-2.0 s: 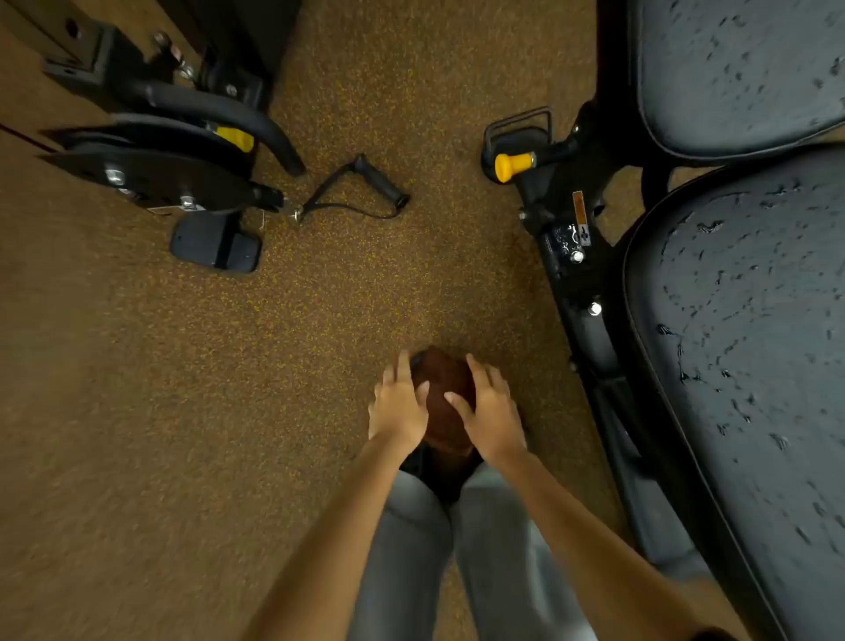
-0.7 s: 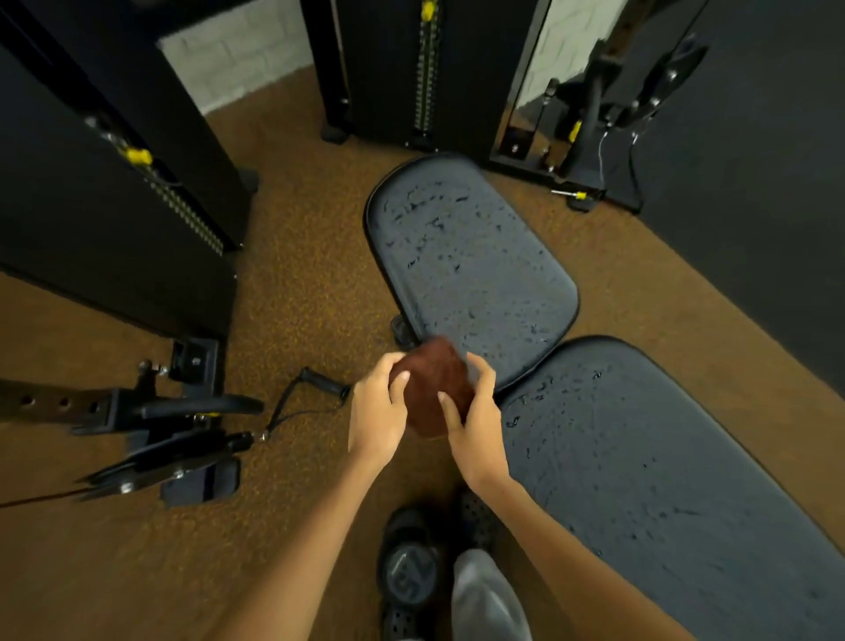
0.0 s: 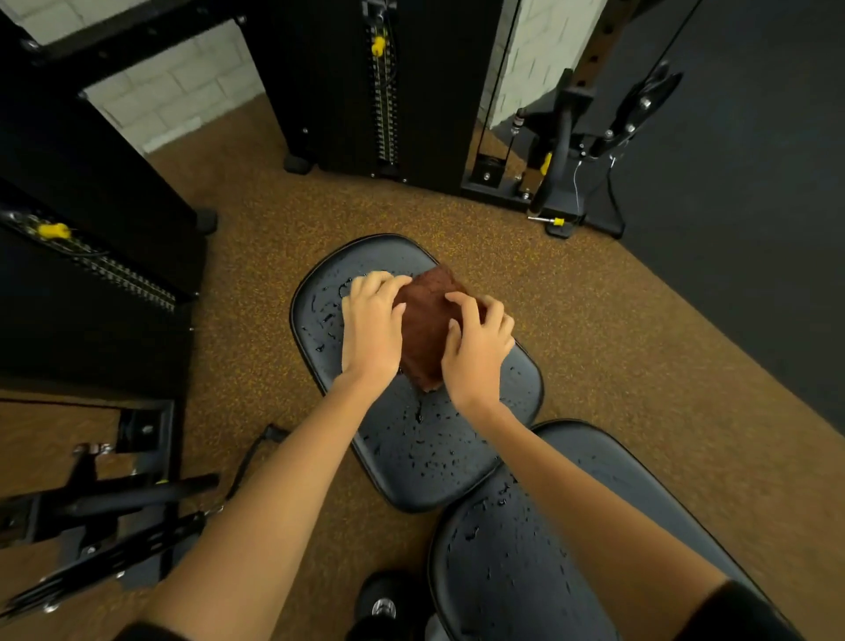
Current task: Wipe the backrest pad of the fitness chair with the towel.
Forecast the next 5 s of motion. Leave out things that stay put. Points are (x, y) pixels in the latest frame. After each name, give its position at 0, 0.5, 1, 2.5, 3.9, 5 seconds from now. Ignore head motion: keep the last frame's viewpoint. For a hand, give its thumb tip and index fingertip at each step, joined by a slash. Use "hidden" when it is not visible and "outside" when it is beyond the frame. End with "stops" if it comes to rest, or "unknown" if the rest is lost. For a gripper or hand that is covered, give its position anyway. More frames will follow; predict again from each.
brown towel: (430, 325) (430, 315) (416, 288) (410, 269) (409, 317) (360, 319)
left hand: (401, 300)/(405, 273) (328, 300)/(322, 263) (329, 303)/(322, 263) (323, 293)/(305, 251) (336, 336)/(312, 286) (388, 337)/(401, 297)
right hand: (458, 320)/(453, 299) (396, 328)/(412, 285) (379, 294)/(398, 254) (378, 270)/(389, 236) (384, 332)/(384, 293) (446, 339)/(460, 306)

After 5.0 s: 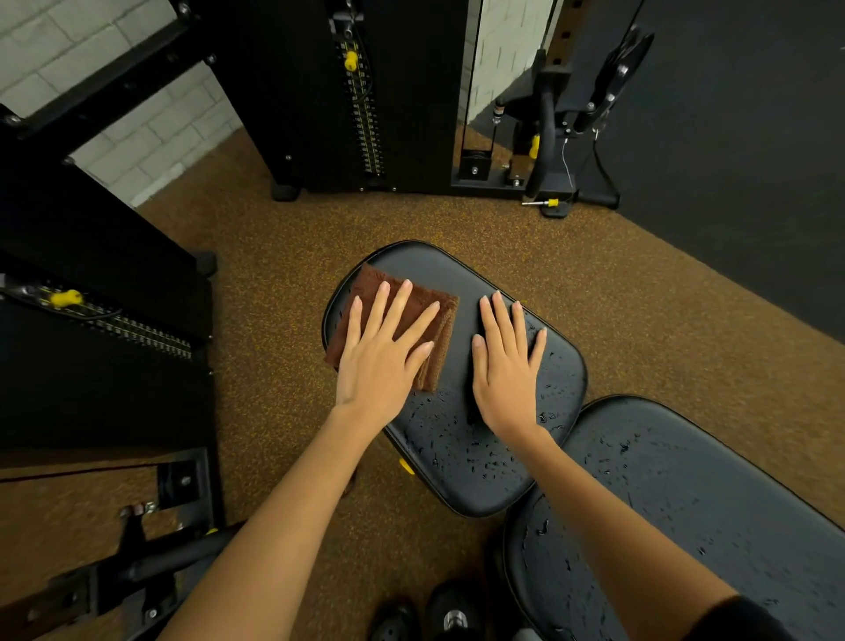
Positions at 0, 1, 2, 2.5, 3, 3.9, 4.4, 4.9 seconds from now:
brown towel: (393, 330) (388, 359) (415, 418) (414, 412) (404, 410) (436, 401) (456, 438) (446, 393)
left hand: (425, 344)/(429, 301) (379, 365)/(388, 321) (434, 435)/(439, 391) (434, 437)/(443, 389) (404, 430)/(425, 395) (468, 441)/(487, 405) (350, 331)/(344, 292) (368, 351)/(355, 304)
right hand: (481, 336)/(488, 300) (480, 338)/(488, 300) (481, 339)/(486, 300) (481, 339)/(486, 300) (482, 339)/(485, 300) (490, 338)/(488, 303) (412, 468)/(450, 395) (411, 377)/(435, 332)

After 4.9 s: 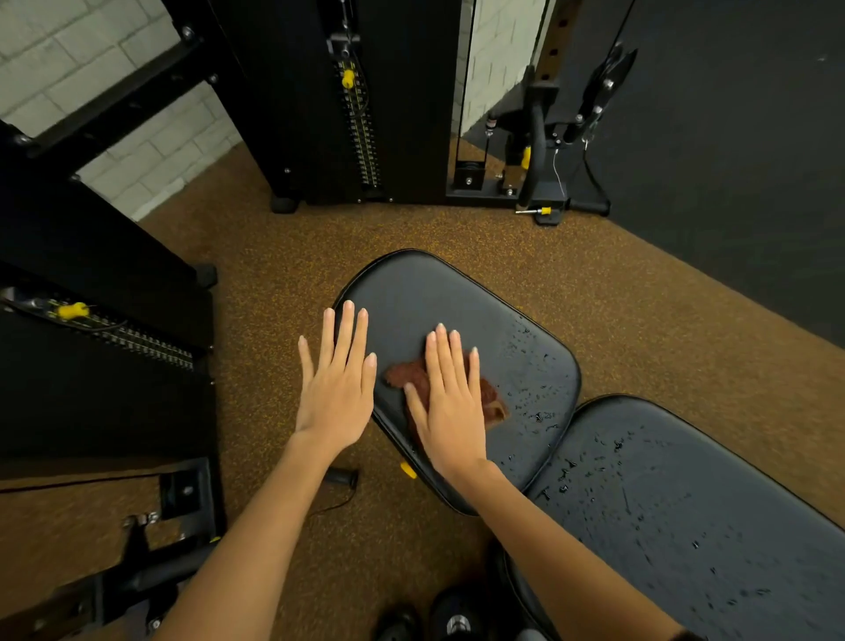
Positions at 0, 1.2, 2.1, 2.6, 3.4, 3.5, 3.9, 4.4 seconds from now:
brown towel: (445, 395) (536, 410) (523, 392) (516, 374) (495, 355) (505, 397) (547, 376) (529, 377)
left hand: (369, 355)/(357, 311) (411, 384)/(395, 340) (437, 395)/(436, 348) (436, 386)/(449, 342) (441, 385)/(437, 331) (441, 383)/(436, 329) (441, 384)/(440, 332) (439, 387)/(443, 341)
right hand: (411, 380)/(434, 336) (523, 409)/(536, 360) (504, 417)/(505, 362) (490, 381)/(494, 332) (467, 372)/(467, 322) (485, 420)/(473, 368) (556, 362)/(554, 344) (516, 397)/(529, 357)

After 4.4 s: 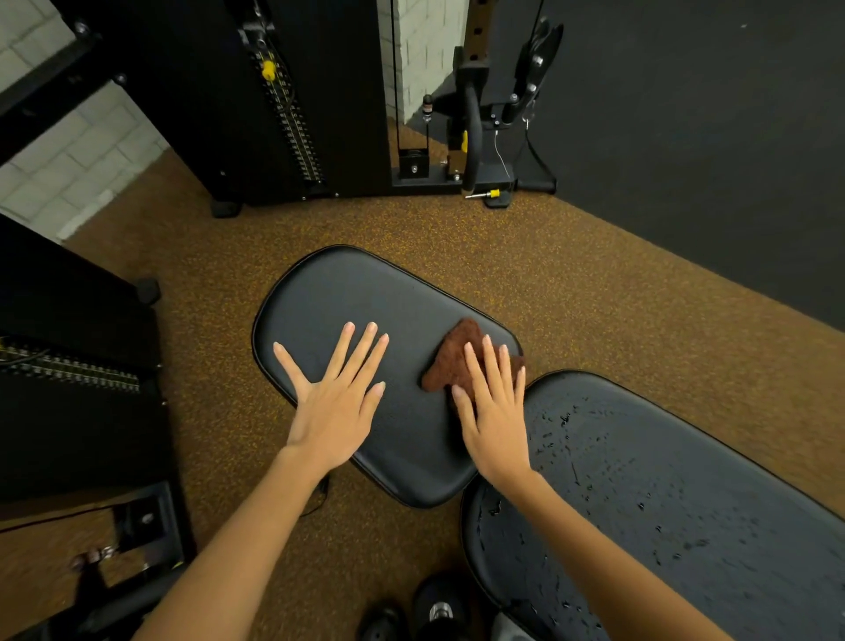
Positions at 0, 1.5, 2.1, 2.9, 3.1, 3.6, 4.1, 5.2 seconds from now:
brown towel: (469, 363) (409, 344) (383, 402) (414, 452) (367, 411) (432, 464) (451, 442) (422, 405)
left hand: (379, 384)/(379, 336) (417, 346)/(423, 304) (385, 416)/(389, 370) (393, 474)/(425, 426) (342, 423)/(375, 375) (433, 496)/(464, 456) (422, 462)/(462, 419) (417, 425)/(436, 377)
right hand: (458, 385)/(468, 343) (493, 336)/(491, 310) (469, 346)/(471, 311) (473, 344)/(471, 312) (472, 346)/(472, 314) (484, 345)/(480, 319) (486, 345)/(480, 322) (532, 339)/(520, 320)

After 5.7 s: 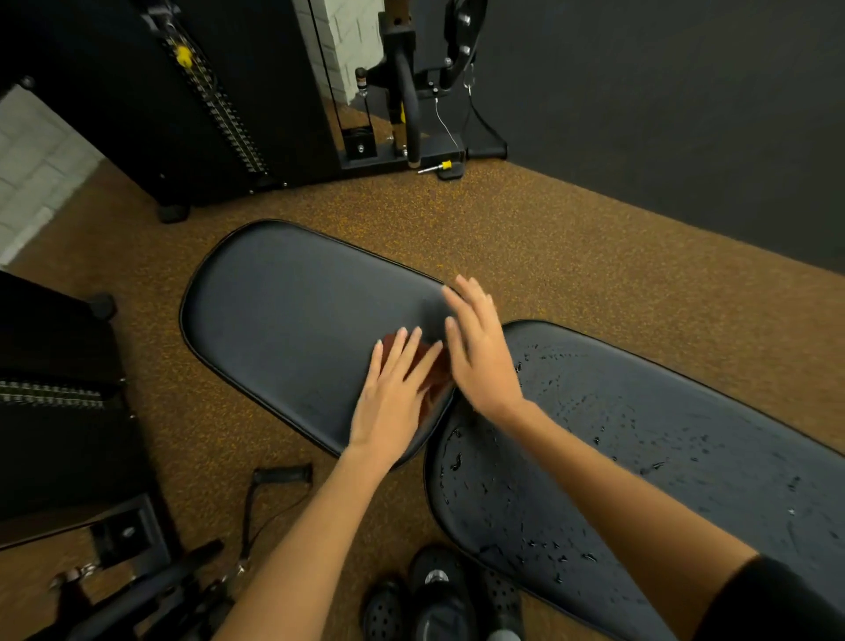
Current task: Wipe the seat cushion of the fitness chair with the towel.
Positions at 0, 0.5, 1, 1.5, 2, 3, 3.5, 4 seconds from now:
brown towel: (416, 373) (420, 363) (428, 377) (498, 388) (498, 379) (537, 381) (519, 345) (530, 347)
left hand: (420, 390)/(437, 340) (348, 379)/(341, 341) (408, 402)/(389, 356) (456, 394)/(444, 354) (444, 394)/(439, 352) (441, 394)/(441, 354) (452, 395)/(444, 350) (452, 398)/(450, 346)
right hand: (452, 320)/(448, 289) (387, 384)/(398, 336) (414, 407)/(398, 367) (497, 428)/(481, 392) (473, 404)/(470, 368) (524, 408)/(509, 370) (494, 353)/(497, 318) (506, 351)/(510, 315)

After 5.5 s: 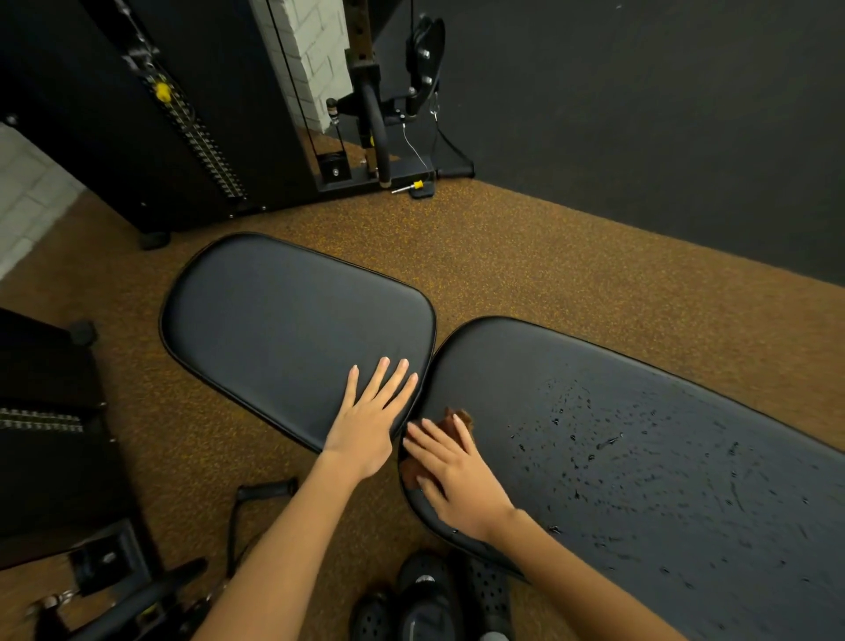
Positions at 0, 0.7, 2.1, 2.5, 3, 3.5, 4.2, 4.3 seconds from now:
brown towel: (436, 448) (432, 472) (452, 428) (471, 460) (483, 485) (504, 477) (534, 527) (535, 533)
left hand: (384, 412)/(412, 365) (390, 422)/(408, 379) (395, 423)/(409, 376) (457, 440)/(451, 400) (497, 518)/(506, 471) (521, 501)/(529, 457) (558, 576)/(580, 541) (546, 587)/(580, 547)
right hand: (421, 474)/(403, 435) (416, 510)/(396, 469) (435, 447)/(426, 407) (483, 422)/(466, 404) (557, 426)/(557, 395) (600, 460)/(604, 421) stops

